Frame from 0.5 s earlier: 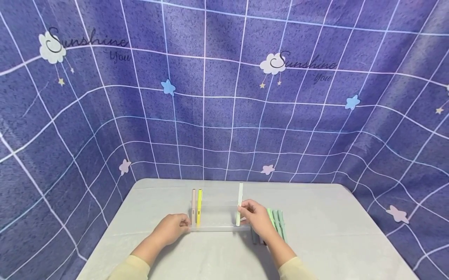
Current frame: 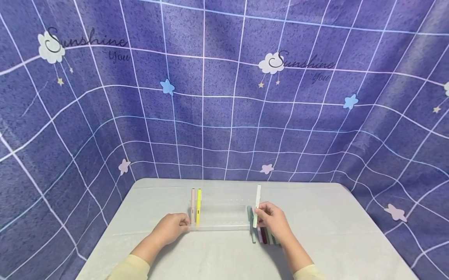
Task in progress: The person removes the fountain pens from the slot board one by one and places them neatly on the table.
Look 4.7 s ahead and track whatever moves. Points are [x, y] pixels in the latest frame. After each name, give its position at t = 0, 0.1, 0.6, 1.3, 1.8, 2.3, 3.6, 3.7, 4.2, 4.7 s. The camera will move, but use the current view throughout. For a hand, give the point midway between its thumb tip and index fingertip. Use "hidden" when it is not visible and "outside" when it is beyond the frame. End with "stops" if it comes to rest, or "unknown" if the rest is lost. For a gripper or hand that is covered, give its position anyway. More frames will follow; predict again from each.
pale green-white fountain pen: [257, 206] [260, 208] [278, 213] [287, 226] stops
right hand: [251, 210] [254, 212] [273, 217] [283, 231] [283, 231] [269, 209] [199, 212] [197, 212] [193, 215] [196, 209]

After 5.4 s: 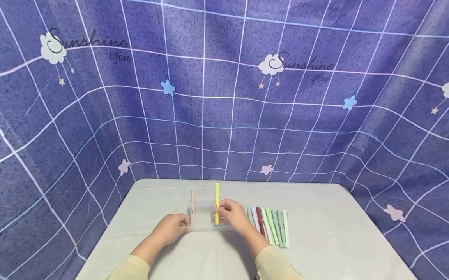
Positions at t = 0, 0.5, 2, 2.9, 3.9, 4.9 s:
yellow fountain pen: [217, 204] [230, 206] [280, 217] [292, 228] stops
right hand: [211, 209] [224, 211] [274, 221] [288, 235] [268, 212] [213, 210]

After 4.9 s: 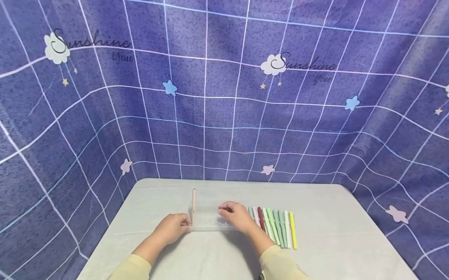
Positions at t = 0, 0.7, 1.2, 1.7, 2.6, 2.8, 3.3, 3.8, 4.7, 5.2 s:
pale pink fountain pen: [194, 207] [194, 207] [194, 207] [196, 205] [216, 204] [221, 205] [230, 209] [243, 212] [286, 219] [300, 228]
right hand: [214, 210] [194, 211] [189, 213] [191, 211] [210, 209] [215, 210] [224, 214] [237, 217] [280, 222] [295, 232]

